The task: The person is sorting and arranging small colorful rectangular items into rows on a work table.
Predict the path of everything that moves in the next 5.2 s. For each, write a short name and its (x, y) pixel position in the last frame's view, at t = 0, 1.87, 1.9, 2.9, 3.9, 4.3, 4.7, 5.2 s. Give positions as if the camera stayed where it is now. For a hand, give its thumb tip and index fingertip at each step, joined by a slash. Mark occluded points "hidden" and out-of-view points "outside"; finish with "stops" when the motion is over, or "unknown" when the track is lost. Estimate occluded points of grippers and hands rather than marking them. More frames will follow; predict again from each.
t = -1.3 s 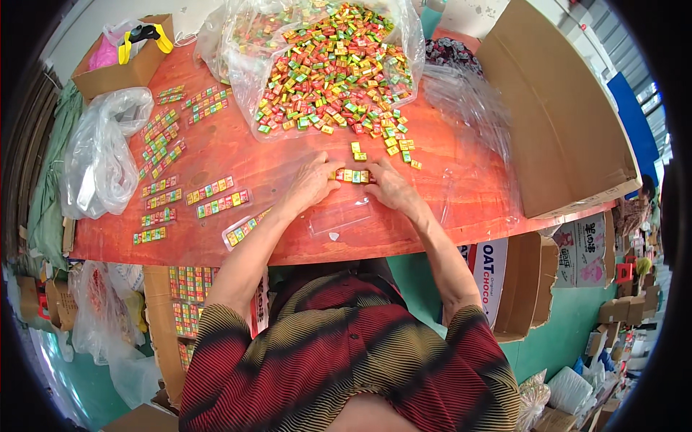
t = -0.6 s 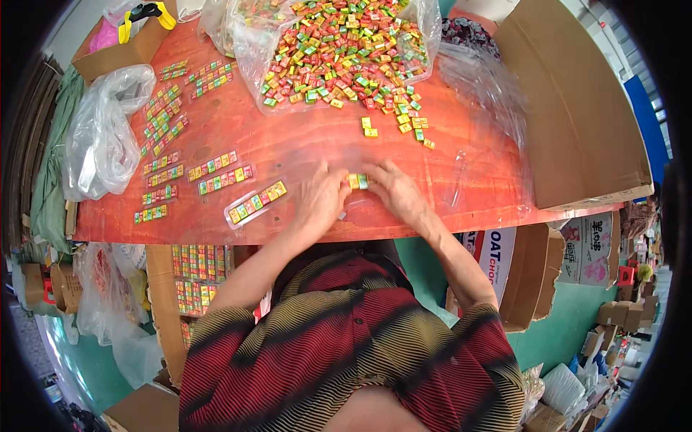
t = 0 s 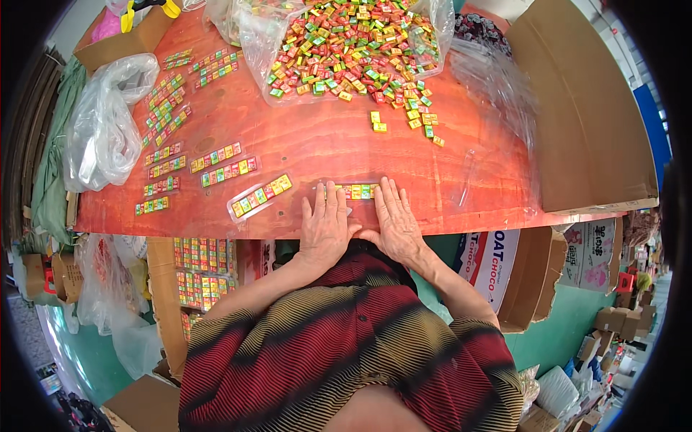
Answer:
row of colorful candies: (355, 192) (218, 149) (214, 150) (211, 142) stops
clear plastic tray: (348, 194) (219, 150) (215, 151) (212, 143) stops
clear tray filled with candies: (262, 195) (198, 145) (192, 148) (205, 130) stops
clear tray filled with candies: (229, 172) (207, 112) (207, 110) (220, 104) stops
clear tray filled with candies: (216, 157) (207, 98) (209, 95) (218, 92) stops
clear plastic tray: hidden hidden hidden (423, 161) (330, 153) (328, 150) (325, 151) (312, 157)
clear plastic tray: hidden hidden hidden (466, 150) (450, 166) (450, 188) (439, 176) (438, 181)
left hand: (359, 228)/(342, 192) (219, 165)/(212, 142) (213, 166)/(206, 144) (429, 207)/(436, 179) (320, 187)/(331, 168) (317, 184)/(329, 168) (312, 183)/(325, 167) (295, 188)/(318, 167)
right hand: (360, 238)/(380, 188) (218, 133)/(209, 113) (211, 141)/(202, 118) (461, 160)/(468, 147) (467, 175)/(468, 170) (456, 201)/(457, 190) (452, 204)/(453, 200) (452, 207)/(453, 202)

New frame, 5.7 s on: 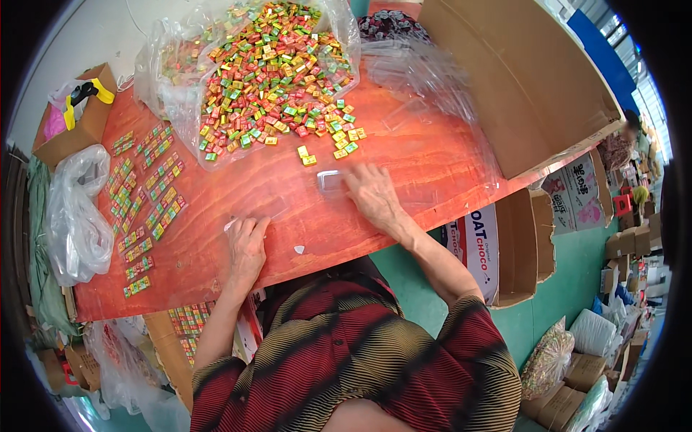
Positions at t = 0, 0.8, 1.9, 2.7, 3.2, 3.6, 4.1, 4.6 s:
clear plastic tray: (257, 215) (258, 230) (268, 236) (274, 227) (269, 223) stops
clear plastic tray: (344, 180) (366, 179) (373, 178) (380, 170) hidden hidden hidden hidden
left hand: (261, 236)/(267, 221) (270, 245)/(270, 237) (285, 248)/(279, 241) (309, 242)/(299, 217) (291, 212)/(282, 187) (250, 146)/(239, 129) (252, 127)/(249, 111) (271, 123)/(265, 103)
right hand: (354, 194)/(353, 181) (382, 188)/(368, 175) (418, 156)/(417, 145) (383, 198)/(389, 170) (357, 167)/(356, 139) (291, 131)/(306, 110) (287, 102)/(286, 82) (274, 123)/(269, 98)

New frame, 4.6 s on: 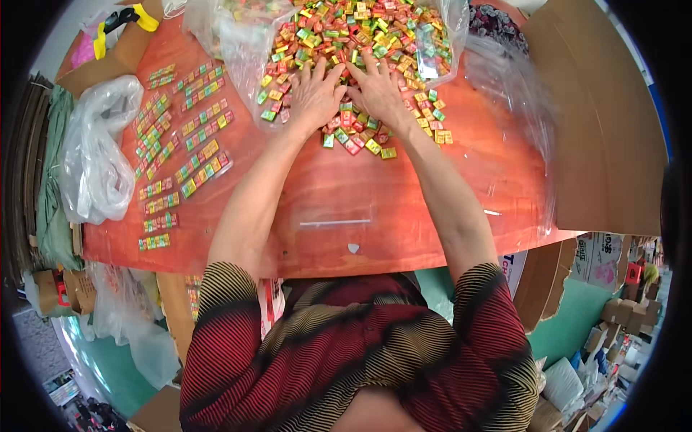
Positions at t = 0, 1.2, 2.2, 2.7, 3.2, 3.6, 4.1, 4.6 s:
clear plastic tray: (336, 215) (337, 245) stops
row of colorful candies: hidden hidden hidden (348, 196) (345, 196) (333, 188) (347, 197) (357, 200)
left hand: (346, 92)/(343, 68) (345, 252)/(339, 228) (335, 194)/(341, 177) (351, 206)/(352, 183) (342, 204)/(344, 187) (334, 203)/(331, 183) (347, 210)/(350, 186) (362, 211)/(359, 194)
right hand: (348, 92)/(348, 63) (371, 238)/(368, 221) (354, 197)/(362, 185) (360, 210)/(361, 190) (359, 202)/(360, 185) (354, 201)/(353, 189) (359, 212)/(360, 192) (367, 185)/(366, 171)

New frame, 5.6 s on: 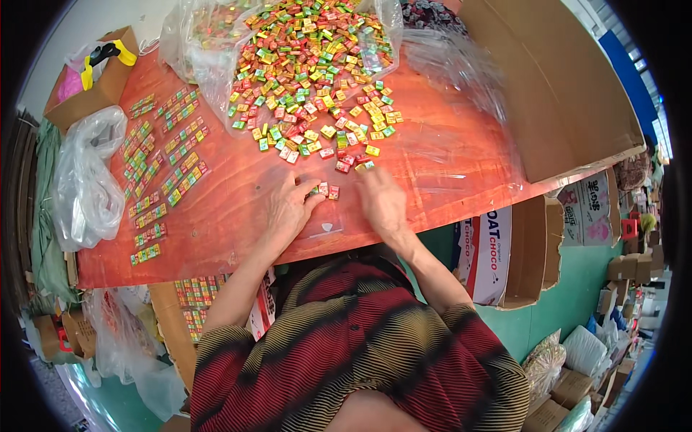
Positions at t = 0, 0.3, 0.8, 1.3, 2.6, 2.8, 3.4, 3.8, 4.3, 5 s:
clear plastic tray: (315, 224) (315, 224) (315, 224) (315, 224) (316, 231) (315, 235) (306, 236) (297, 230) (243, 224) (243, 221)
row of colorful candies: (323, 190) (328, 192) (335, 192) (339, 191) (319, 229) (318, 233) (309, 234) (298, 229) (244, 223) (243, 220)
clear plastic tray: hidden hidden hidden hidden (441, 184) (441, 184) (441, 184) (441, 184) (435, 184) (323, 223)
left hand: (324, 199)/(320, 184) (327, 203)/(322, 187) (328, 204)/(325, 188) (326, 205)/(323, 182) (312, 248)/(305, 224) (313, 254)/(303, 231) (330, 257)/(305, 223) (327, 254)/(304, 221) (282, 239)/(253, 210) (317, 229)/(310, 206)
right hand: (365, 189)/(364, 177) (364, 187)/(372, 173) (375, 171)/(376, 158) (372, 195)/(368, 180) (344, 239)/(341, 220) (342, 255)/(339, 227) (331, 280)/(331, 231) (319, 283)/(321, 228) (415, 195)/(419, 178) (337, 226)/(331, 214)

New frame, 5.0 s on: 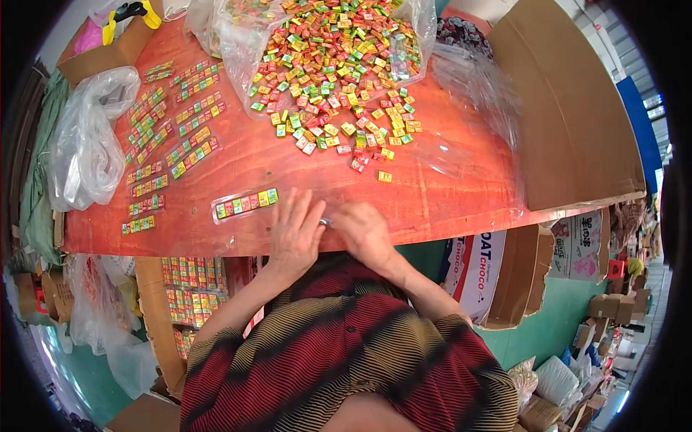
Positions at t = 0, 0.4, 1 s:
clear plastic tray: (328, 219) (342, 216) (342, 216)
left hand: (321, 224)/(318, 200) (322, 160)/(320, 145) (316, 174)/(313, 155)
right hand: (342, 224)/(338, 211) (354, 160)/(362, 145) (341, 160)/(335, 150)

